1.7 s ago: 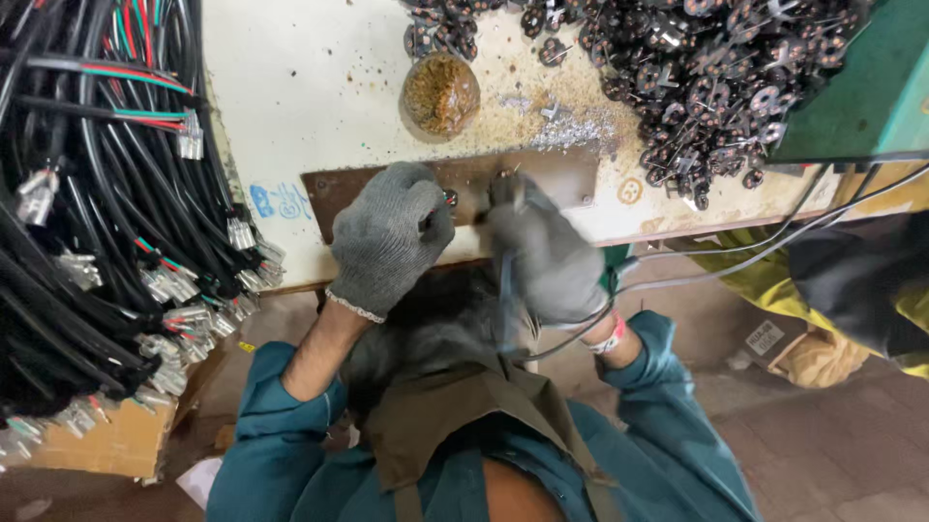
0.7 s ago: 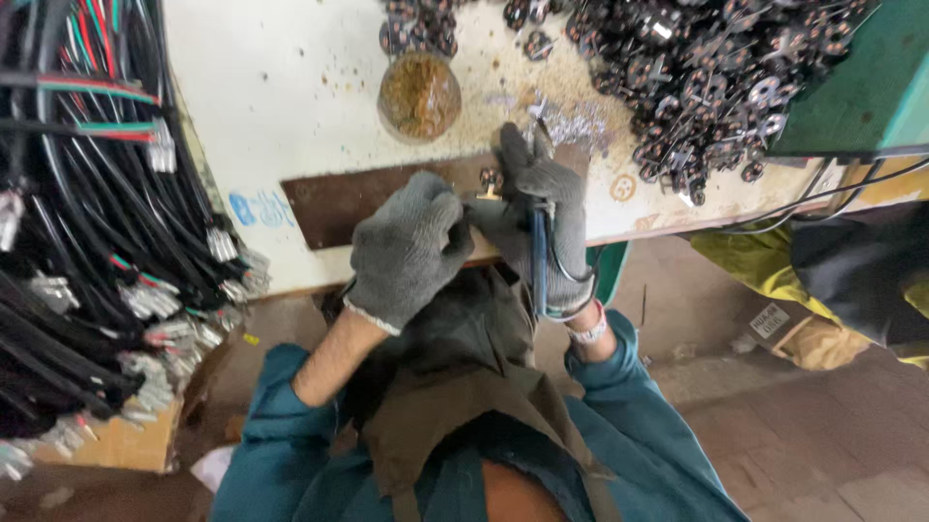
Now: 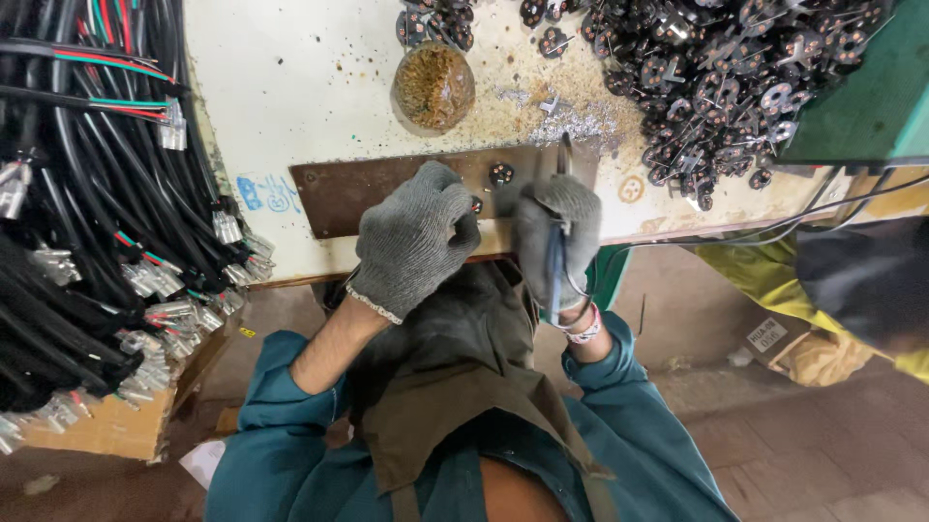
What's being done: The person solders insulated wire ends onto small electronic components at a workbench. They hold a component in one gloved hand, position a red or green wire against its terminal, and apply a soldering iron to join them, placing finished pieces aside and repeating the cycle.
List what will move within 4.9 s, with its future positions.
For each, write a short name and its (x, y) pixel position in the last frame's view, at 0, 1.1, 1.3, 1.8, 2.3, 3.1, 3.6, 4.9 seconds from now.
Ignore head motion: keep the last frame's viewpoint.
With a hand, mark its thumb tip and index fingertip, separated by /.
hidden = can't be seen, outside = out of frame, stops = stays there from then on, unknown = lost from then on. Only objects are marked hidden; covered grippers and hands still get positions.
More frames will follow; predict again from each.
blue-handled soldering iron: (557, 235) (586, 213) (583, 216) (577, 216) (566, 242) (545, 269) (542, 252) (553, 240)
black cable with red and green wires: hidden hidden hidden (332, 129) (425, 269) (450, 234) (452, 239) (469, 256)
left hand: (465, 217)/(456, 213) (98, 214)/(2, 216) (115, 234)/(52, 211) (329, 171)/(277, 130) (413, 299)/(420, 268) (445, 249)/(440, 234) (447, 245)/(446, 233) (462, 249)/(461, 238)
right hand: (518, 205)/(535, 187) (541, 196)/(583, 177) (536, 198)/(574, 180) (532, 197)/(570, 183) (500, 234)/(539, 200) (475, 253)/(511, 231) (475, 249)/(499, 226) (486, 241)/(531, 208)

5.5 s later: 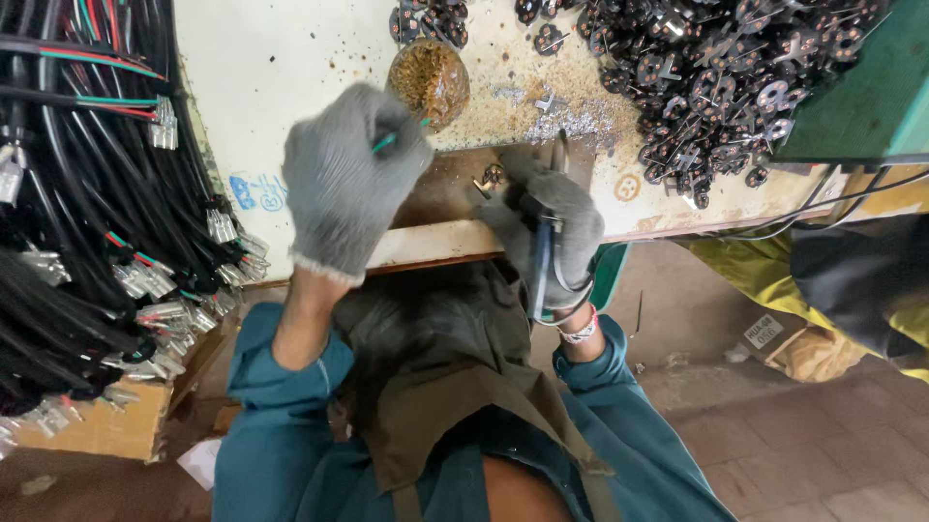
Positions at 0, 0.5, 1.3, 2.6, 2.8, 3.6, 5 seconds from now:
blue-handled soldering iron: (547, 228) (532, 243) (515, 279) (516, 270) (516, 267) (523, 272) (538, 240)
small round black component: (493, 174) (454, 191) (457, 190) (461, 190) (462, 189) (461, 189) (436, 182)
black cable with red and green wires: (380, 145) (413, 220) (324, 284) (324, 277) (324, 275) (327, 276) (440, 221)
left hand: (417, 120)/(407, 127) (436, 215)/(435, 202) (454, 219)/(444, 207) (454, 211)/(449, 195) (454, 212)/(448, 198) (457, 202)/(444, 204) (448, 234)/(447, 225)
right hand: (493, 199)/(520, 188) (463, 236)/(486, 220) (490, 253)/(494, 245) (489, 234)/(490, 231) (488, 241)/(493, 230) (491, 248)/(490, 231) (482, 242)/(523, 208)

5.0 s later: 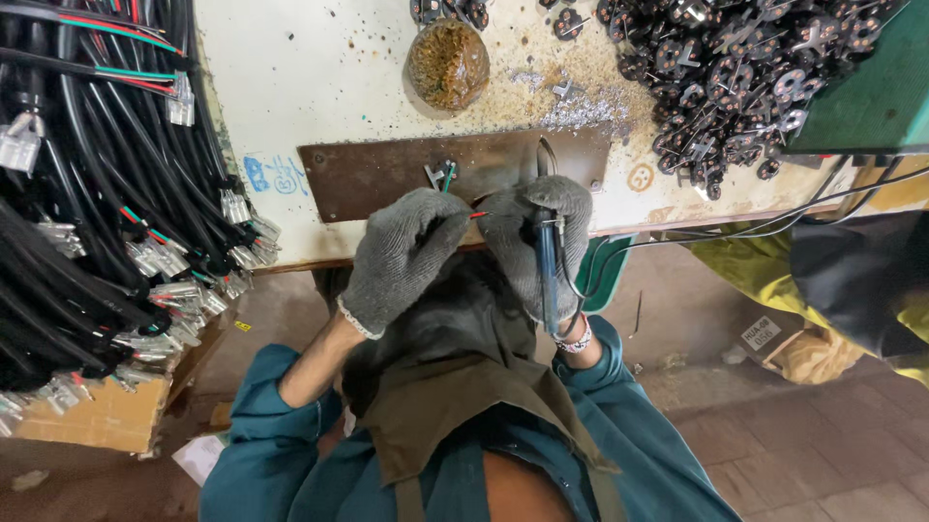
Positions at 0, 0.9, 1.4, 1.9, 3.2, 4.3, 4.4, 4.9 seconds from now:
blue-handled soldering iron: (547, 232) (555, 229) (569, 248) (565, 236) (520, 241) (528, 268) stops
small round black component: (447, 171) (461, 177) (416, 136) (378, 92) (466, 190) stops
black cable with red and green wires: (450, 210) (461, 208) (425, 173) (387, 159) (465, 210) (331, 263) stops
left hand: (459, 223)/(457, 214) (475, 226)/(474, 223) (443, 195)/(439, 188) (418, 159)/(407, 153) (462, 222)/(461, 208) (459, 200)/(455, 193) (458, 204)/(455, 197) (462, 209)/(455, 203)
right hand: (491, 233)/(533, 199) (500, 222)/(516, 205) (514, 214)/(560, 216) (506, 200)/(521, 195) (475, 221)/(498, 197) (500, 255)/(506, 240) (497, 259)/(505, 254) (498, 253)/(504, 237)

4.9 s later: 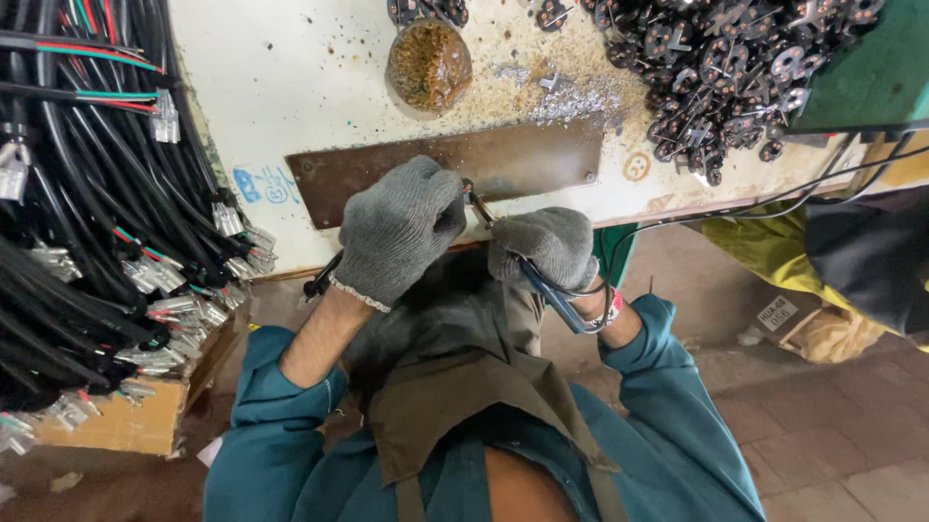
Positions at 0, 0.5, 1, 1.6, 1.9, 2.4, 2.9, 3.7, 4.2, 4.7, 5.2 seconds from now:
blue-handled soldering iron: (523, 264) (530, 258) (525, 260) (572, 226) (577, 235) (537, 219) (526, 211) (545, 218) (510, 218) (575, 207) (567, 204)
left hand: (457, 207)/(450, 202) (457, 204)/(454, 196) (457, 206)/(453, 198) (458, 207)/(456, 196) (445, 194)/(441, 194) (441, 191)/(433, 197) (441, 183)/(432, 190) (448, 200)/(443, 200) (460, 227)/(449, 201) (397, 147)/(369, 88) (111, 254)/(42, 231)
right hand: (497, 249)/(503, 233) (499, 238)/(503, 231) (497, 241)/(500, 234) (552, 201)/(543, 186) (574, 205)/(567, 188) (524, 170)/(520, 146) (498, 199)/(503, 177) (515, 204)/(515, 191) (473, 202)/(503, 178) (534, 183)/(569, 172) (529, 181)/(566, 171)

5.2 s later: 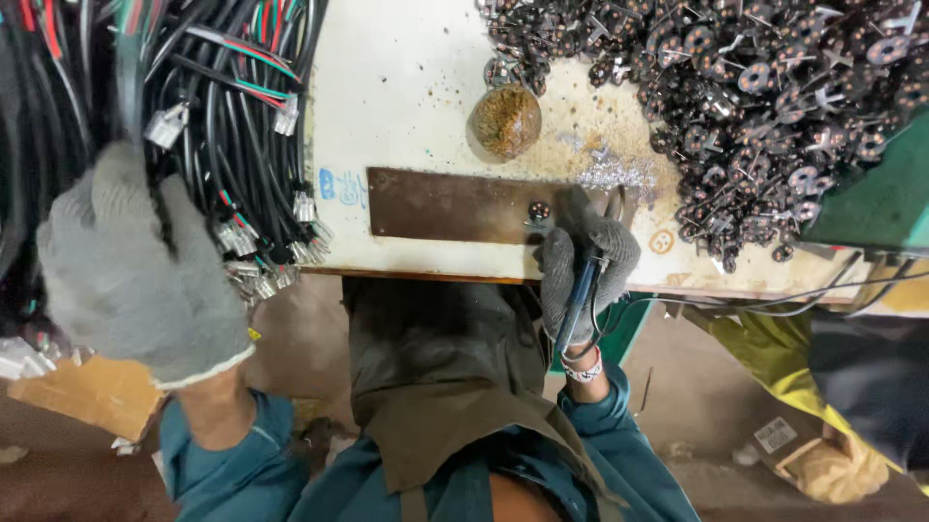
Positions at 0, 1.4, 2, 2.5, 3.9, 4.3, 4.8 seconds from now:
blue-handled soldering iron: (592, 264) (571, 303) (561, 303) (554, 313) (559, 271) (558, 271) (575, 315)
small round black component: (539, 212) (539, 212) (539, 212) (539, 212) (535, 214) (521, 221) (514, 218)
black cable with red and green wires: (129, 123) (479, 267) (485, 273) (475, 271) (351, 237) (466, 229) (371, 270)
left hand: (191, 219)/(150, 187) (475, 272)/(476, 260) (480, 273)/(493, 268) (478, 270)/(483, 264) (479, 153)/(468, 151) (477, 232)/(468, 226) (497, 234)/(496, 228)
right hand: (561, 237)/(596, 234) (509, 282)/(552, 264) (499, 287)/(522, 278) (489, 293)/(520, 273) (525, 237)/(562, 232) (517, 239)/(552, 231) (551, 284)/(557, 268)

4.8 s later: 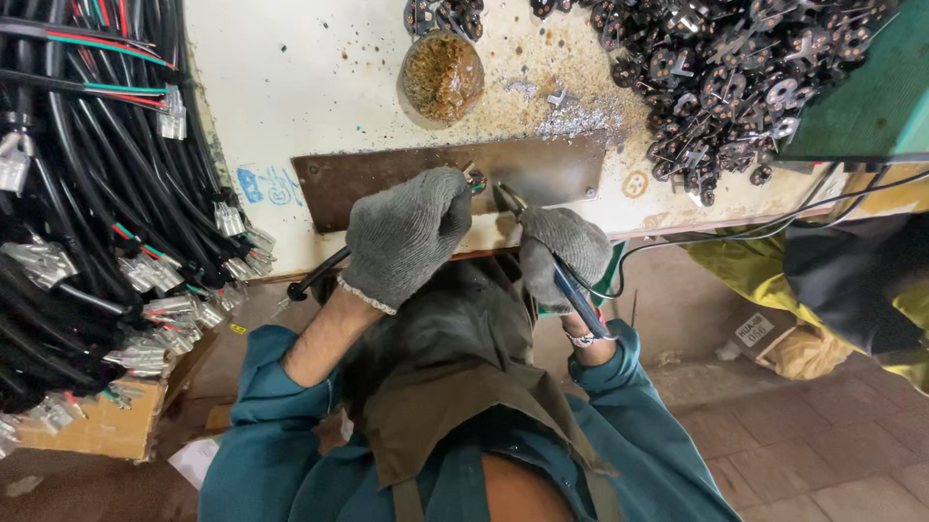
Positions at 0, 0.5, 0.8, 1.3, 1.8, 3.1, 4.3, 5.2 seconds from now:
blue-handled soldering iron: (555, 268) (536, 260) (535, 265) (535, 256) (529, 260) (563, 239) (506, 270) (541, 253)
black cable with red and green wires: (328, 265) (329, 265) (333, 262) (330, 261) (331, 262) (326, 262) (442, 212) (452, 217)
left hand: (460, 201)/(456, 196) (463, 206)/(457, 193) (471, 199)/(462, 192) (466, 200)/(464, 184) (467, 205)/(463, 188) (462, 206)/(460, 196) (463, 194)/(452, 195) (457, 229)/(459, 212)
right hand: (526, 240)/(530, 223) (508, 236)/(513, 225) (505, 235)/(511, 226) (508, 234)/(515, 225) (494, 228)/(502, 222) (533, 206)/(529, 209) (467, 249)/(485, 240) (479, 234)/(521, 215)

